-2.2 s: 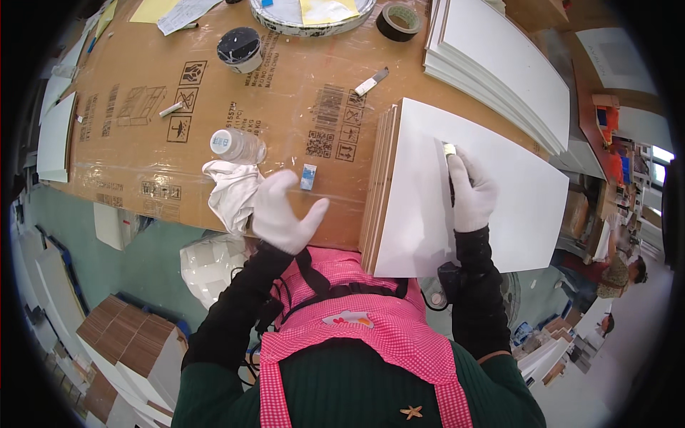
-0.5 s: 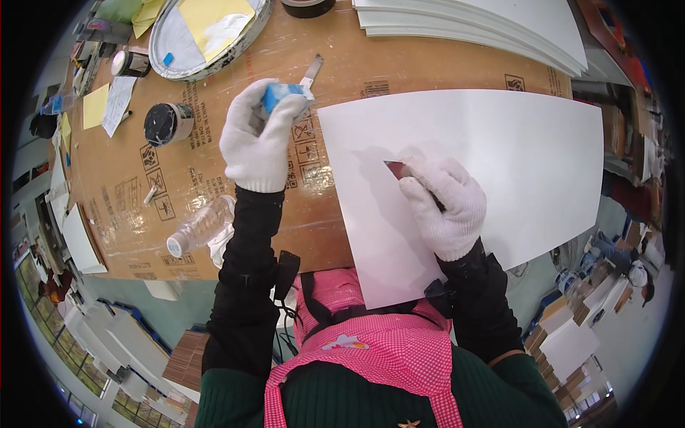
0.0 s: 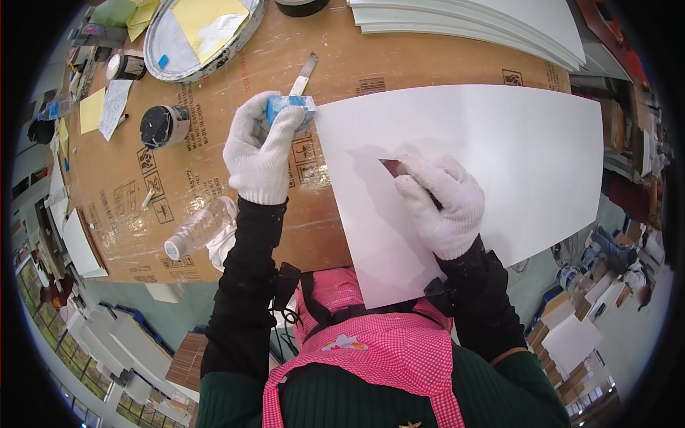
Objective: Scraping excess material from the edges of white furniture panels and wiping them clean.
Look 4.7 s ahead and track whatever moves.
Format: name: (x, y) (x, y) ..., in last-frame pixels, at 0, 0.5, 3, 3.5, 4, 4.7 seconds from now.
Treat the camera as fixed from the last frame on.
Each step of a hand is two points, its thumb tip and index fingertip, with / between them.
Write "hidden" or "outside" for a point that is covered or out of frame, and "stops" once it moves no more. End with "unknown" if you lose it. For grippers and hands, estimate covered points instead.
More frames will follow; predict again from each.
small blue and white block: (290, 107) (289, 103) (256, 265) (263, 263) (325, 296) (348, 306)
metal scraper blade: (397, 169) (395, 170) (537, 145) (451, 298) (435, 277) (461, 258)
left hand: (287, 110)/(276, 94) (287, 103)/(274, 89) (245, 271)/(244, 259) (258, 270)/(254, 258) (324, 303)/(313, 284) (353, 304)/(343, 299)
right hand: (400, 183)/(401, 155) (400, 182)/(402, 157) (534, 130)/(513, 106) (458, 272)/(424, 270) (444, 242)/(407, 236) (467, 215)/(443, 235)

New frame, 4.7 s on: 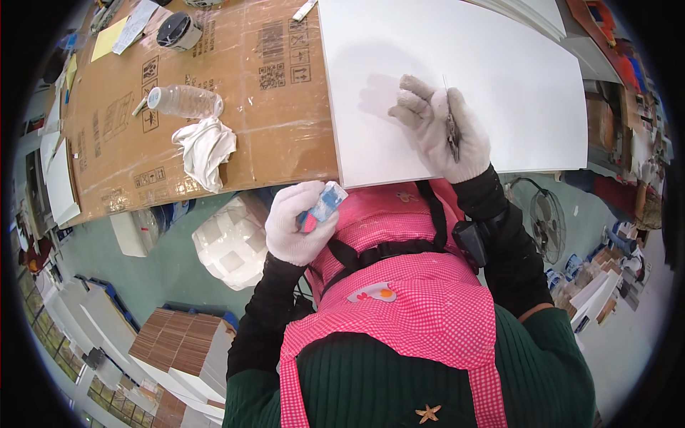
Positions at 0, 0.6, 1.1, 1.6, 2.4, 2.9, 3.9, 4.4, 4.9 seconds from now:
small blue and white block: (324, 204) (324, 198) (328, 202) (333, 206) (323, 196) (269, 155) (215, 93) (383, 89) (260, 83)
metal scraper blade: (453, 134) (451, 135) (382, 151) (380, 149) (380, 149) (383, 147) (569, 160) (568, 160) (572, 79)
white furniture panel: (460, 91) (460, 91) (460, 91) (460, 91) (460, 91) (460, 91) (460, 91) (460, 91) (446, 85)
left hand: (330, 211)/(320, 192) (332, 208)/(317, 187) (333, 212)/(321, 190) (341, 208)/(335, 182) (324, 205)/(316, 181) (281, 167)/(264, 146) (223, 107)/(228, 83) (393, 102)/(362, 74) (273, 109)/(248, 92)
right hand: (453, 89)/(431, 98) (449, 90)/(440, 113) (387, 154)/(399, 156) (384, 152)/(397, 154) (384, 153)/(395, 154) (388, 152)/(399, 153) (582, 149)/(572, 133) (581, 139)/(567, 121) (575, 66)/(567, 56)

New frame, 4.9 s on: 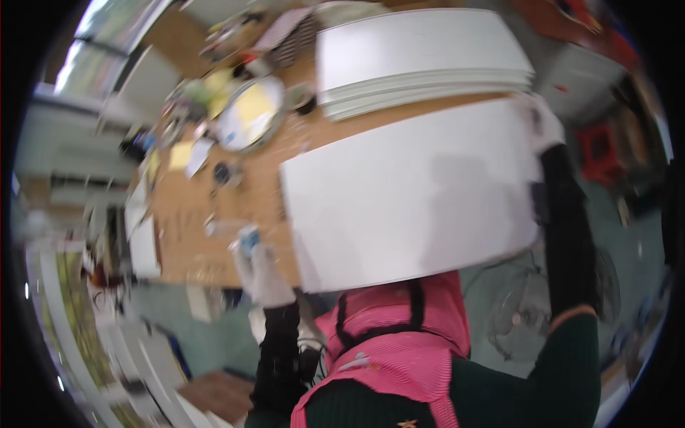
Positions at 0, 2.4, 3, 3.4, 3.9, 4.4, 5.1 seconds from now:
small blue and white block: (248, 238) (258, 190) stops
metal scraper blade: (535, 120) hidden hidden hidden hidden (518, 120) (439, 154)
white furniture panel: (417, 193) (405, 238) (409, 241) (410, 245) (408, 244) (402, 251) (384, 254)
left hand: (255, 251)/(247, 240) (263, 266)/(269, 246) (283, 260)/(277, 247) (286, 262)/(281, 250) (284, 263)/(280, 252) (277, 264)/(273, 249) (272, 264)/(267, 247)
right hand: (532, 102)/(521, 96) (591, 254)/(582, 248) (417, 148)/(425, 142) (302, 193)/(298, 185) (288, 200)/(287, 190) (504, 116)/(509, 114) (446, 145)/(447, 139)

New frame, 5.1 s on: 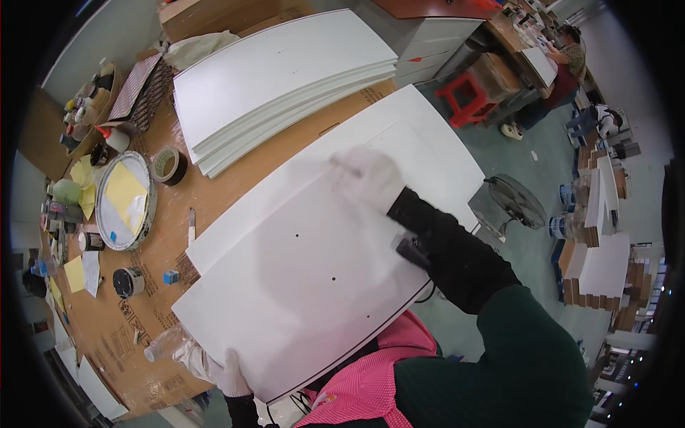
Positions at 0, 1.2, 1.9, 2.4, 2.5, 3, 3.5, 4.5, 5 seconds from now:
metal scraper blade: (348, 168) hidden hidden (395, 138) (389, 145) (394, 138) hidden hidden (315, 172)
white furniture panel: (319, 281) (331, 266) (325, 271) (328, 271) (326, 271) (327, 271) (329, 273) (323, 278) (308, 280)
left hand: (229, 349)/(212, 334) (234, 342)/(222, 330) (234, 344)/(224, 332) (235, 344)/(224, 332) (233, 344)/(223, 331) (233, 345)/(223, 331) (242, 340)/(232, 330) (243, 340)/(231, 329) (286, 293)/(266, 256)
right hand: (354, 157)/(351, 150) (214, 299)/(211, 294) (374, 139)/(379, 134) (386, 144)/(385, 133) (385, 146)/(383, 135) (388, 142)/(387, 134) (242, 258)/(236, 250) (276, 226)/(264, 206) (320, 168)/(318, 152)

